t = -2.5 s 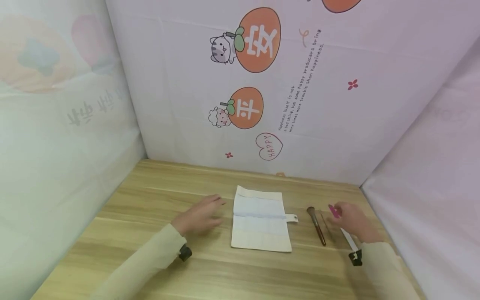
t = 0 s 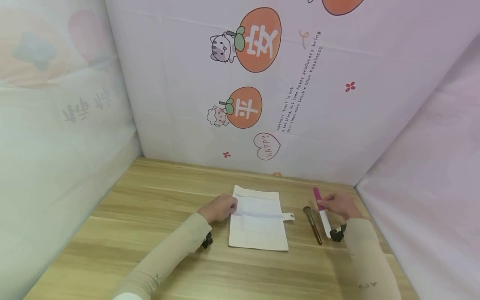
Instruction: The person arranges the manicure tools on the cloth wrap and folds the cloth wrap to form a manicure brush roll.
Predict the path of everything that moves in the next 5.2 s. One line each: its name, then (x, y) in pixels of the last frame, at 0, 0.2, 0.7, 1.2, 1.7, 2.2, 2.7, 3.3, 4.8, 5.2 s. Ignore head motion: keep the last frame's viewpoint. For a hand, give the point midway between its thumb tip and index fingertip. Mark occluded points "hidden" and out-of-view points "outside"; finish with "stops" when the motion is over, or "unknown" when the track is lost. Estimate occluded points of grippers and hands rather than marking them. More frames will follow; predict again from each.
pink and white nail file: (323, 212) (311, 207) (272, 197) (249, 183) (242, 190) (238, 200) (237, 210) (237, 212) (237, 220) (237, 220)
right hand: (324, 204) (313, 197) (274, 189) (256, 176) (248, 181) (246, 193) (245, 202) (246, 195) (292, 200) (332, 210)

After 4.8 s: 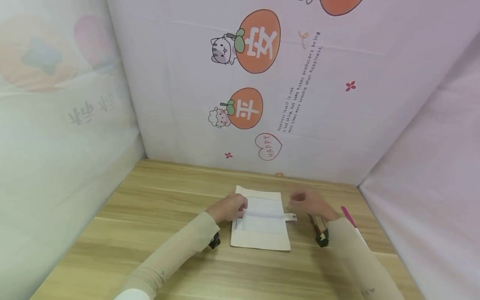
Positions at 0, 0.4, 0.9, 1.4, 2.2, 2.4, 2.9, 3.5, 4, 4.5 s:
pink and white nail file: (355, 228) (355, 228) (355, 228) (356, 228) (352, 218) (339, 212) (298, 199) (263, 191) (256, 187) (250, 194)
right hand: (294, 200) (334, 209) (356, 213) (358, 220) (351, 213) (341, 205) (300, 190) (266, 183) (262, 180) (256, 187)

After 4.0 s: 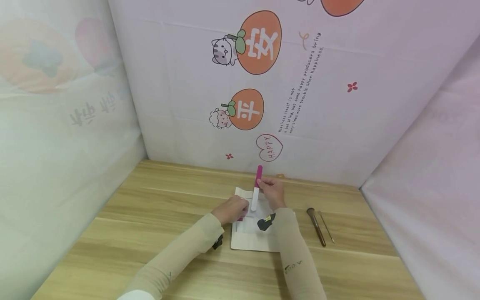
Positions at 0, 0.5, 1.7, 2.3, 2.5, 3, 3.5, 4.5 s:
pink and white nail file: (257, 188) (251, 195) (248, 214) (250, 216) (250, 219) stops
left hand: (250, 214) (250, 213) (250, 212) (249, 212) (250, 212) (251, 213) (259, 213) (262, 217)
right hand: (263, 181) (257, 188) (254, 200) (256, 202) (257, 204) (262, 204) (303, 202) (329, 213)

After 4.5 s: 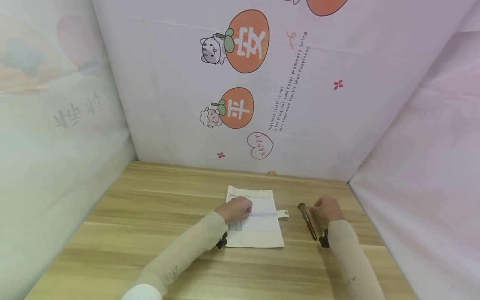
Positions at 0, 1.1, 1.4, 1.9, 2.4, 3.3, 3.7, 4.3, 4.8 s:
thin metal cuticle pusher: hidden (317, 217) (304, 206) (274, 196) (253, 193) (251, 214) (252, 215) (253, 220) (253, 220)
right hand: (319, 209) (318, 205) (305, 196) (275, 184) (259, 182) (258, 201) (258, 203) (266, 199) (301, 196)

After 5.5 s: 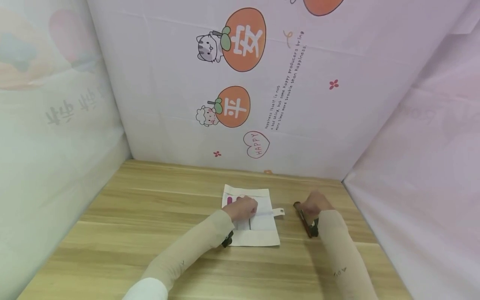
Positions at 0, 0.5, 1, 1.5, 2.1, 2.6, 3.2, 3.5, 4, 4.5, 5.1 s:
brown handled brush: (303, 219) (302, 214) (283, 196) (264, 187) (256, 194) (256, 205) (256, 213) (254, 213) stops
right hand: (306, 210) (305, 205) (289, 189) (271, 179) (262, 186) (262, 197) (262, 204) (260, 201) (258, 200) (261, 205) (269, 203)

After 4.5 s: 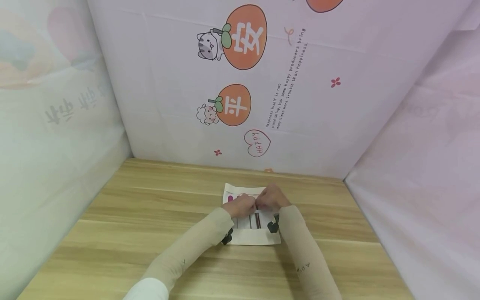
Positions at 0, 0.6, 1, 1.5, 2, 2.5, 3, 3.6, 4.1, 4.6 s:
white cloth wrap: (251, 215) (251, 216) (249, 216) (250, 216) (249, 215) (248, 212) (244, 209) (242, 217) (238, 219) (238, 220)
pink and white nail file: (229, 217) (229, 217) (229, 217) (229, 217) (229, 216) (229, 216) (229, 219) (240, 237) stops
pink and white nail file: (240, 217) (240, 217) (240, 217) (240, 217) (240, 216) (239, 214) (238, 212) (240, 225) stops
thin metal cuticle pusher: (250, 218) (250, 218) (250, 218) (250, 218) (250, 215) (249, 212) (247, 207) (246, 216) (242, 218) (242, 218)
brown handled brush: (257, 214) (257, 215) (257, 215) (257, 215) (257, 215) (255, 209) (252, 201) (246, 207) (242, 210) (242, 210)
left hand: (256, 210) (256, 207) (237, 190) (228, 185) (233, 185) (224, 186) (210, 199) (212, 237) (210, 238) (209, 227)
right hand: (262, 204) (269, 202) (283, 220) (282, 237) (281, 234) (283, 221) (285, 206) (275, 194) (269, 194) (271, 209)

